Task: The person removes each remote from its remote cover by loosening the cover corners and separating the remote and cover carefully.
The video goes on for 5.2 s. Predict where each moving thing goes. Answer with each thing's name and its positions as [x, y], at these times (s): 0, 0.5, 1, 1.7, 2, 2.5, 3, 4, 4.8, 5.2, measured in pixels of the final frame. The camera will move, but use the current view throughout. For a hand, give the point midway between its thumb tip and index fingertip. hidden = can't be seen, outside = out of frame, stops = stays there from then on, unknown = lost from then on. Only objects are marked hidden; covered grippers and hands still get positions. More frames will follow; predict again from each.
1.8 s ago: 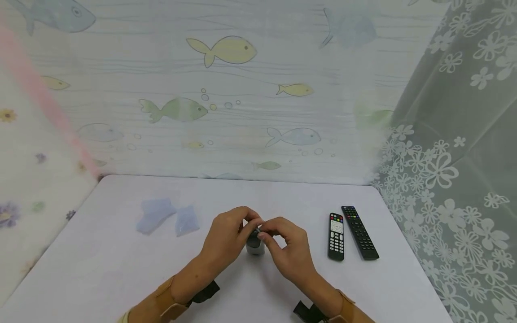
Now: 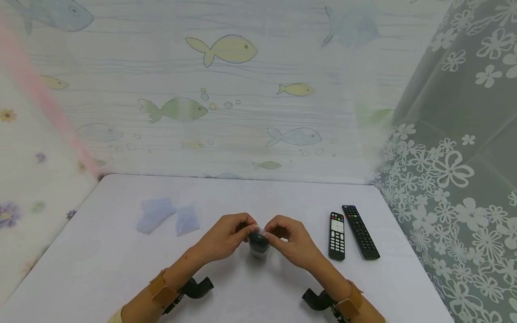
black remote control: [258, 244] [262, 249] [265, 257] [268, 259] [267, 257] [266, 251] [266, 252] [268, 253] [273, 256] [278, 251]
translucent blue remote cover: [258, 246] [262, 246] [265, 251] [266, 254] [266, 254] [265, 258] [265, 263] [266, 266] [265, 262] [266, 257]
left hand: [256, 230] [258, 232] [261, 236] [264, 242] [259, 241] [261, 236] [259, 243] [260, 252] [264, 251] [266, 244]
right hand: [260, 235] [265, 234] [268, 246] [268, 243] [269, 243] [271, 240] [268, 244] [269, 252] [271, 253] [276, 247]

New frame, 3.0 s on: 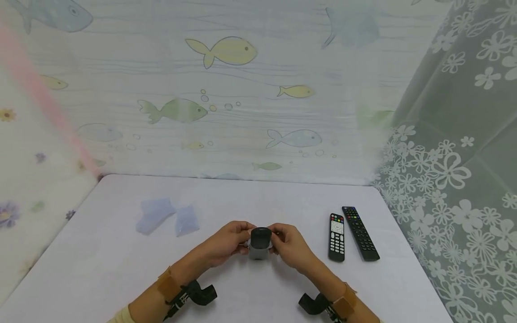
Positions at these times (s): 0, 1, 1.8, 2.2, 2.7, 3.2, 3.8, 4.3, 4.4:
black remote control: [259, 242] [262, 244] [267, 246] [271, 241] [273, 228] [275, 226] [277, 227] [277, 222] [278, 222]
translucent blue remote cover: [258, 252] [259, 255] [259, 252] [260, 247] [258, 234] [255, 227] [253, 226] [252, 220] [251, 220]
left hand: [254, 233] [254, 241] [258, 241] [260, 235] [254, 225] [250, 220] [244, 222] [239, 216] [238, 216]
right hand: [263, 235] [263, 242] [265, 243] [270, 238] [274, 227] [282, 218] [285, 223] [288, 218] [288, 218]

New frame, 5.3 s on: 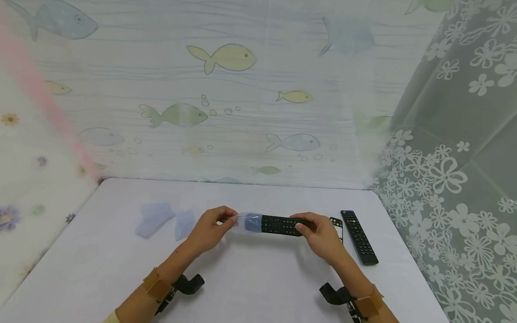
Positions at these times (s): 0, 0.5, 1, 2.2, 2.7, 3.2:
black remote control: [280, 225] [284, 228] [296, 217] [308, 224] [305, 229] [307, 231]
translucent blue remote cover: [249, 222] [244, 222] [221, 214] [213, 220] [216, 221] [212, 223]
left hand: [235, 218] [229, 217] [210, 209] [209, 211] [209, 210] [204, 212]
right hand: [291, 222] [297, 225] [310, 224] [316, 231] [309, 237] [309, 241]

